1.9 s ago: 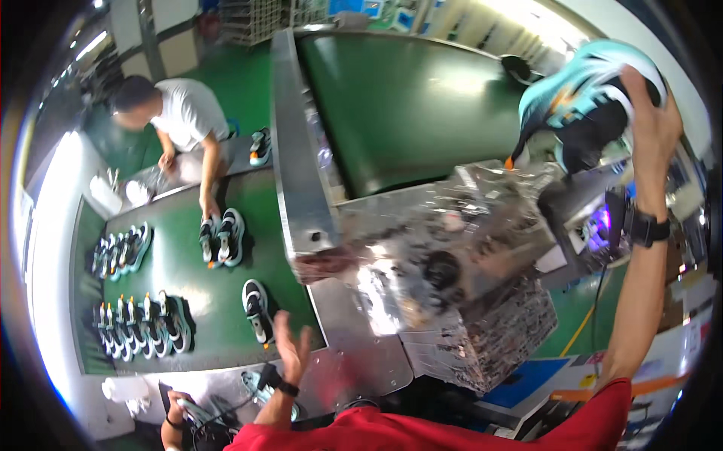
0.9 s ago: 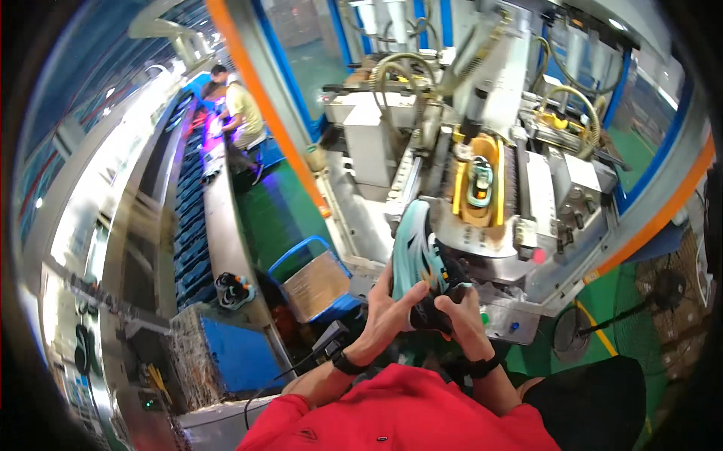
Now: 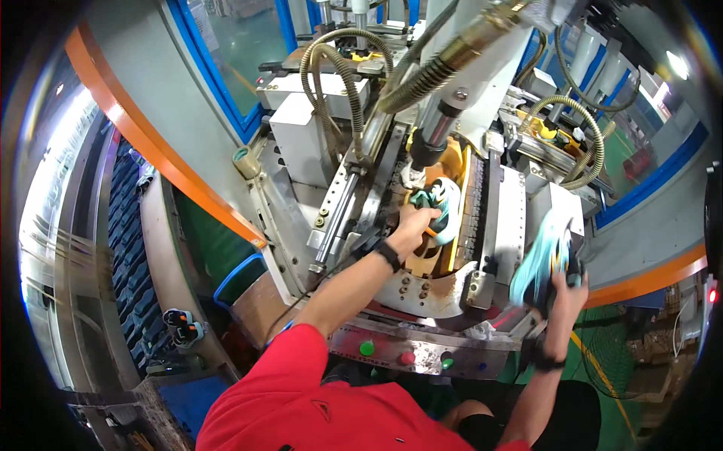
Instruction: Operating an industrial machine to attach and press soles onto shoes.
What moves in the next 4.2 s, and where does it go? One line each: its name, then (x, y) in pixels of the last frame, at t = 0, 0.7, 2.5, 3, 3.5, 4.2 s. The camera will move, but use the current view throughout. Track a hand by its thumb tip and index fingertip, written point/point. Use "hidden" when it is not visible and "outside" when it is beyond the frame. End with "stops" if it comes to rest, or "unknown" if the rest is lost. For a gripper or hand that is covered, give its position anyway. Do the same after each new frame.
black and mint sneaker: (548, 262) (440, 195) hidden hidden hidden outside
black and mint sneaker: (437, 210) (255, 355) outside outside hidden hidden
left hand: (438, 209)/(435, 208) (258, 380)/(255, 364) outside outside outside outside/(249, 419)
right hand: (559, 272)/(568, 260) (436, 191)/(454, 183) unknown

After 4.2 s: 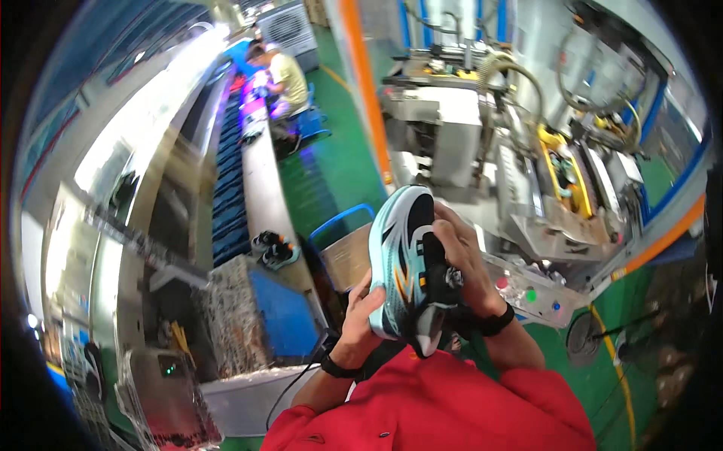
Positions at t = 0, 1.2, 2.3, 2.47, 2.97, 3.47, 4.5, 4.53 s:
black and mint sneaker: (563, 173) (530, 153) (447, 222) (452, 231) (446, 257) (370, 359) outside outside
black and mint sneaker: (411, 268) (608, 218) (529, 158) (529, 158) (529, 158) hidden hidden hidden
left hand: (379, 287)/(395, 263) (524, 166)/(520, 167) (413, 255)/(416, 255) (419, 264)/(421, 263) (426, 298)/(426, 294) (372, 367)/(374, 367) (253, 438)/(255, 444) (257, 434)/(260, 438)
right hand: (433, 225)/(417, 212) (615, 223)/(623, 217) (463, 250)/(465, 246) (451, 263)/(453, 260) (452, 266)/(452, 258) (455, 248)/(453, 243) (93, 384)/(82, 390) (96, 385)/(85, 389)

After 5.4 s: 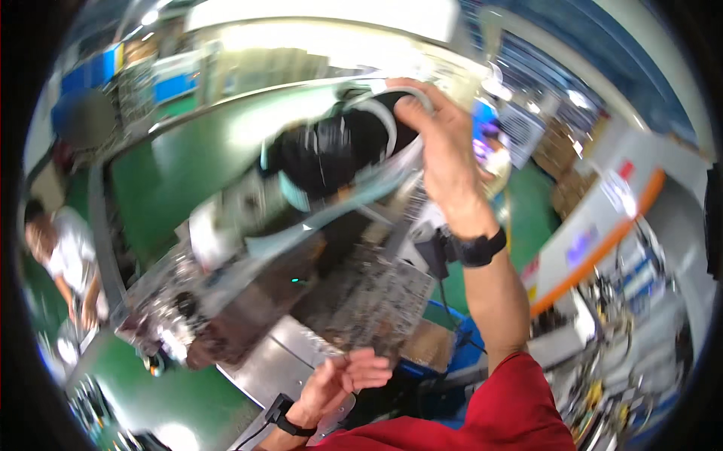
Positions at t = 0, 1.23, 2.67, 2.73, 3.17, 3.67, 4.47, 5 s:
black and mint sneaker: hidden (584, 394) (529, 387) (530, 391) (518, 398) (463, 422) (195, 408) (193, 404)
black and mint sneaker: (322, 169) outside (577, 399) stops
left hand: (331, 358)/(375, 352) (570, 409)/(570, 392) (505, 390)/(503, 390) (507, 394)/(505, 393) (492, 409)/(487, 405) (441, 431)/(437, 425) (208, 414)/(203, 415) (219, 418)/(205, 424)
right hand: (395, 107)/(388, 89) outside (493, 413)/(496, 412) (489, 413)/(491, 412) (564, 409)/(563, 402) unknown

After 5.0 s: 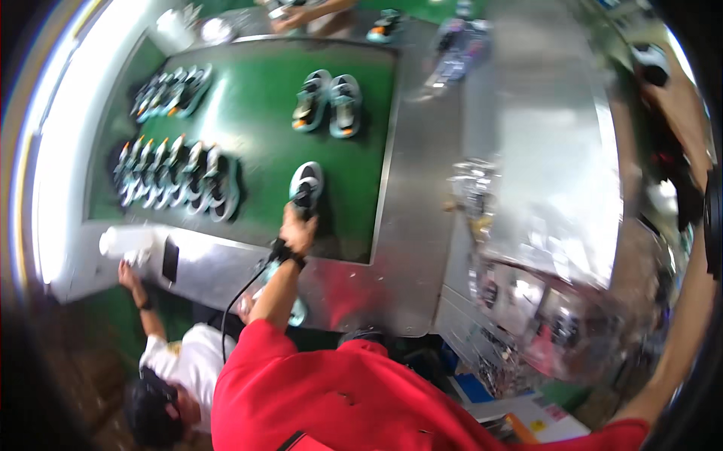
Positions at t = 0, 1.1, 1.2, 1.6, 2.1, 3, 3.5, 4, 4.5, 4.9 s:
black and mint sneaker: (305, 192) hidden hidden hidden hidden (291, 208) stops
black and mint sneaker: outside outside outside outside outside (462, 443) (417, 405) (354, 262) hidden hidden
left hand: (311, 221)/(290, 212) outside outside outside outside (453, 446)/(456, 440) (410, 406)/(409, 401) (355, 262)/(348, 257) (394, 192)/(394, 186) (499, 364)/(511, 351)

